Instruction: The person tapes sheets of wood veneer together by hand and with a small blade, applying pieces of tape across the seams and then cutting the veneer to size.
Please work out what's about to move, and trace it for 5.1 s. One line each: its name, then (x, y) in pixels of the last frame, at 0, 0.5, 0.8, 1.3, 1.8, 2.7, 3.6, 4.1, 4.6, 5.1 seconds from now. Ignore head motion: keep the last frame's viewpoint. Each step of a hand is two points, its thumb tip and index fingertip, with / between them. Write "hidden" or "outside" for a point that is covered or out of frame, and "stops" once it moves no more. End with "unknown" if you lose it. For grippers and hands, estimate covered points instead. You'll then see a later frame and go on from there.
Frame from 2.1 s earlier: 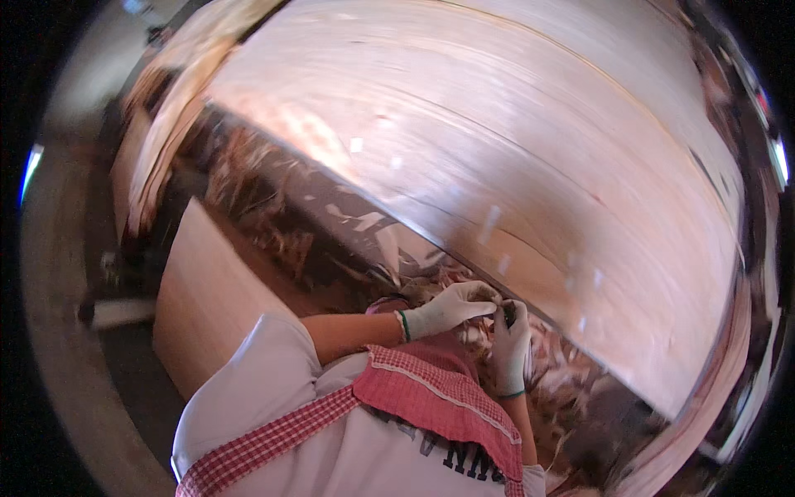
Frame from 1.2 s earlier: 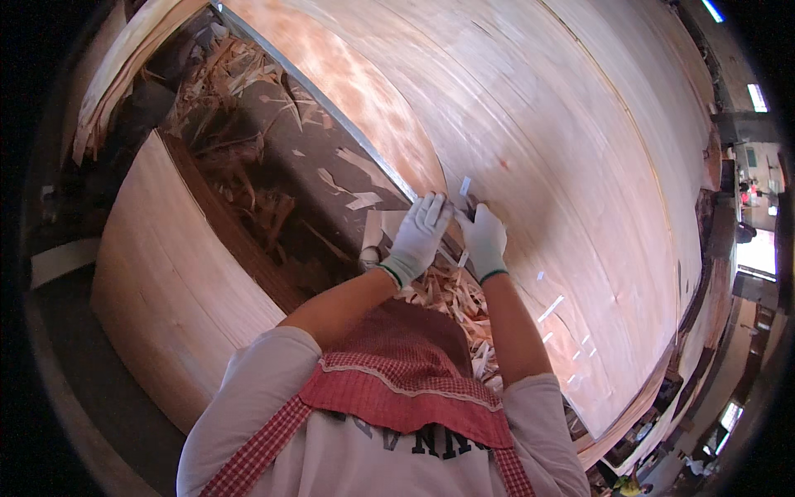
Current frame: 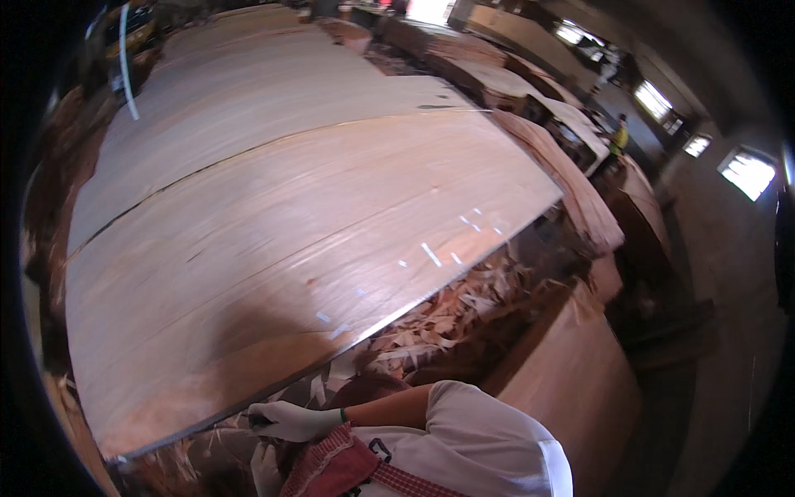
small dark blade: (258, 420) (265, 396) (269, 391) (260, 398) (264, 407) hidden hidden (161, 465) (146, 457) (158, 432)
white tape strip: hidden hidden hidden hidden hidden hidden (193, 476) (144, 468) (132, 458) (149, 436)
left hand: (269, 446)/(269, 439) (254, 420)/(263, 412) (253, 414)/(262, 405) (245, 414)/(253, 408) (247, 420)/(255, 418) (255, 432)/(246, 423) (177, 479)/(178, 482) (120, 455)/(119, 455) (113, 441)/(102, 434) (144, 442)/(134, 424)
right hand: (255, 431)/(255, 425) (255, 403)/(260, 399) (257, 396)/(263, 394) (251, 405)/(252, 389) (256, 416)/(260, 404) (265, 422)/(262, 411) (223, 470)/(227, 462) (162, 472)/(163, 470) (142, 462)/(145, 456) (153, 437)/(159, 436)

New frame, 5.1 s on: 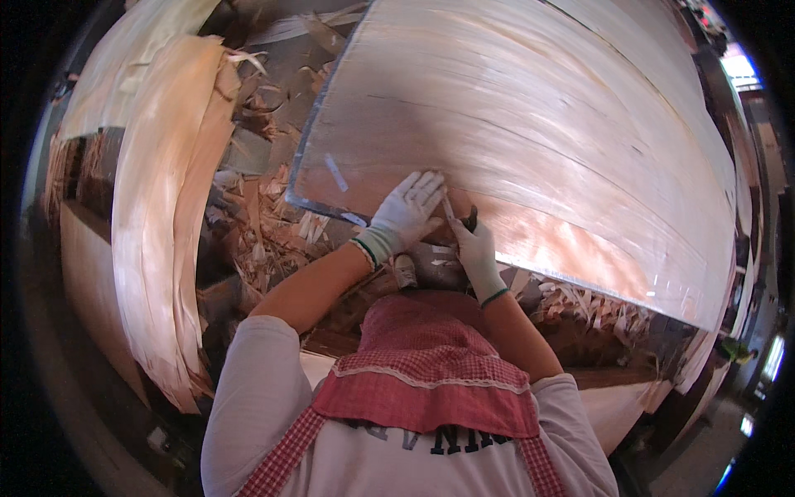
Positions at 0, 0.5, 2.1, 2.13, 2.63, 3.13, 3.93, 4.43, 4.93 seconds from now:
small dark blade: (471, 221) (528, 221) (635, 321) (643, 327) (671, 238) (615, 138) (623, 155) (516, 146) (468, 73)
white tape strip: (450, 215) (504, 261) (615, 314) (623, 318) (669, 220) (608, 105) (613, 138) (492, 121) (446, 37)
left hand: (437, 218)/(442, 187) (480, 229)/(491, 201) (629, 258)/(636, 253) (631, 261)/(637, 255) (671, 214)/(671, 210) (610, 83)/(607, 79) (614, 126)/(615, 128) (475, 86)/(471, 85) (440, 8)/(433, 3)
right hand: (456, 221)/(458, 223) (519, 222)/(530, 216) (637, 320)/(637, 320) (642, 320)/(642, 320) (665, 229)/(670, 221) (610, 119)/(606, 125) (617, 151)/(614, 147) (509, 145)/(509, 148) (457, 51)/(456, 61)

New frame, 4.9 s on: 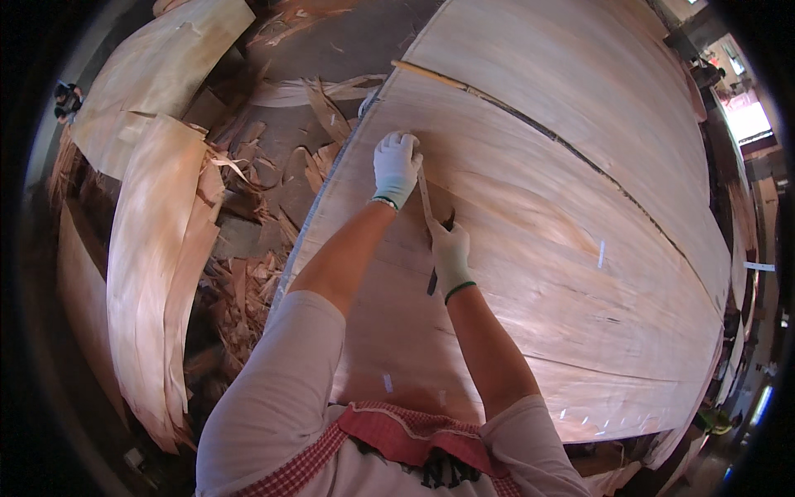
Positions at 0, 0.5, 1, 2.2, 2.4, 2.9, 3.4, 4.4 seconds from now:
small dark blade: (441, 248) (502, 261) (544, 212) (545, 428) (540, 437) (470, 369) (453, 366) (456, 368)
white tape strip: (425, 199) (489, 233) (533, 217) hidden hidden hidden hidden hidden
long bamboo stick: (604, 174) (604, 174) (604, 174) (604, 174) (604, 174) (604, 174) (586, 154) (615, 203)
left hand: (424, 154)/(417, 146) (476, 226)/(481, 199) (528, 216)/(538, 196) (406, 330)/(409, 314) (376, 388)/(374, 375) (387, 240)/(390, 222) (439, 95)/(444, 79) (416, 96)/(429, 81)
right hand: (433, 219)/(431, 229) (494, 231)/(495, 239) (541, 205)/(545, 211) (562, 413)/(554, 408) (552, 425)/(545, 422) (464, 365)/(463, 368) (445, 362)/(458, 360) (448, 350)/(460, 344)

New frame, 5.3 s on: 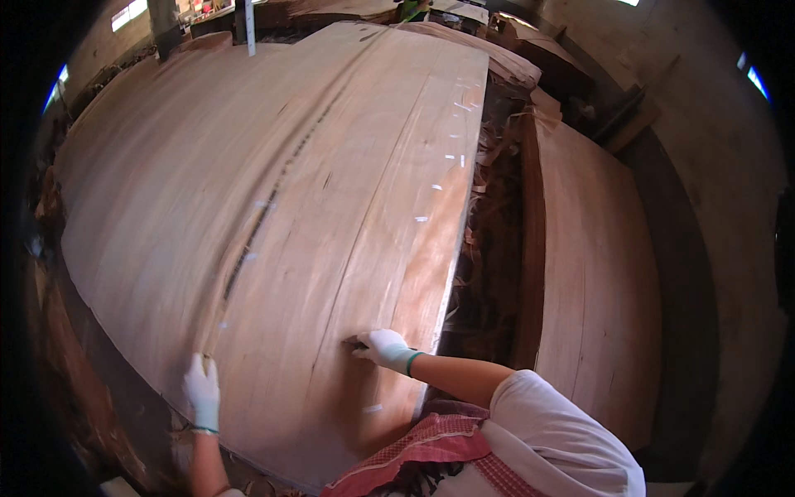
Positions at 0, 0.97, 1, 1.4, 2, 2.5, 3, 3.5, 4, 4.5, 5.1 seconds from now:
small dark blade: (358, 344) (487, 328) (488, 328) (503, 357) (436, 443) outside (254, 481) outside outside outside outside
long bamboo stick: (273, 155) (519, 306) (520, 306) (536, 346) (470, 414) (341, 489) (270, 444) hidden hidden hidden hidden
left hand: (209, 362)/(204, 361) (422, 491)/(412, 486) (421, 491)/(411, 486) (416, 496)/(403, 495) outside outside outside outside outside outside outside
right hand: (357, 351)/(352, 338) (479, 326)/(479, 329) (481, 326)/(480, 329) (498, 355)/(497, 359) (472, 374)/(458, 371) outside (244, 488)/(237, 476) outside outside outside unknown

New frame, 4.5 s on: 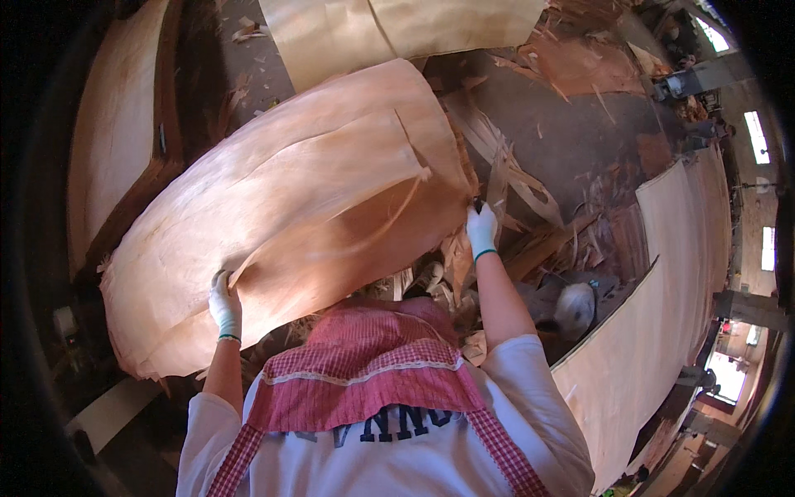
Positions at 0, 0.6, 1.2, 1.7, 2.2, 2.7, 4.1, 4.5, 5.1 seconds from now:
small dark blade: (477, 206) (509, 182) (543, 181) (487, 207) (496, 139) (492, 120) outside outside (688, 97)
narrow pinkish veneer sheet: (273, 211) (255, 208) (259, 195) (295, 196) (289, 201) (237, 244) stops
long tapered veneer strip: (360, 230) (358, 236) (380, 218) (459, 147) (442, 115) (415, 92) (277, 44) outside (610, 28)
left hand: (230, 283)/(228, 270) (197, 290)/(191, 275) (228, 284)/(226, 267) (425, 192)/(404, 172) (471, 184)/(459, 191) (462, 191)/(449, 181) (260, 216)/(243, 234) (239, 225)/(229, 239) (591, 38)/(592, 17)
right hand: (473, 206)/(477, 203) (497, 176)/(496, 180) (528, 175)/(532, 180) (484, 211)/(489, 198) (484, 139)/(486, 151) (470, 112)/(473, 112) outside outside (704, 92)/(699, 87)

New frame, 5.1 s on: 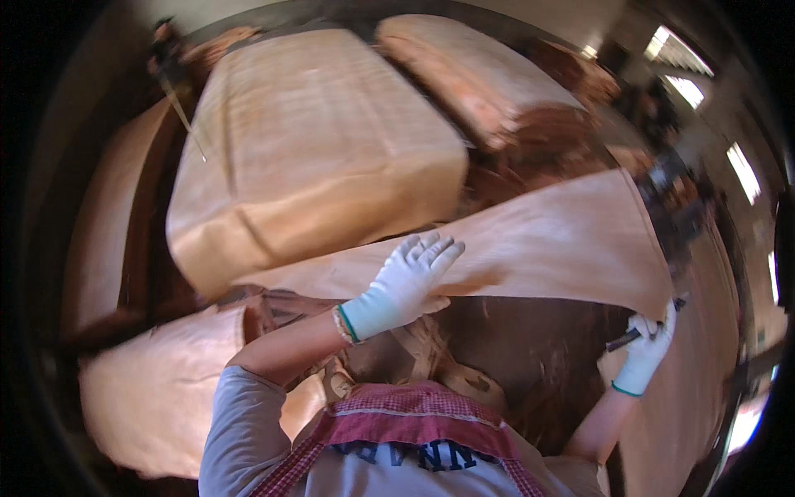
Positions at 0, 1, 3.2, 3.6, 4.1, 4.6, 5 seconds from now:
small dark blade: (641, 328) (587, 458) (538, 239) (465, 209) (462, 216) (478, 144) (463, 133)
long tapered veneer strip: (509, 248) (675, 372) outside hidden hidden hidden hidden
large pale veneer sheet: (317, 143) (317, 143) (317, 143) (317, 143) (311, 175) (297, 147) (293, 111)
left hand: (449, 303)/(459, 258) (705, 349)/(702, 351) (434, 496)/outside (312, 262)/(307, 269) (275, 268)/(274, 267) (229, 198)/(225, 200) (227, 159)/(230, 163)
right hand: (674, 309)/(667, 304) (599, 453)/(595, 450) (526, 230)/(524, 232) (452, 189)/(453, 195) (462, 193)/(463, 202) (473, 118)/(480, 121) (459, 111)/(461, 116)

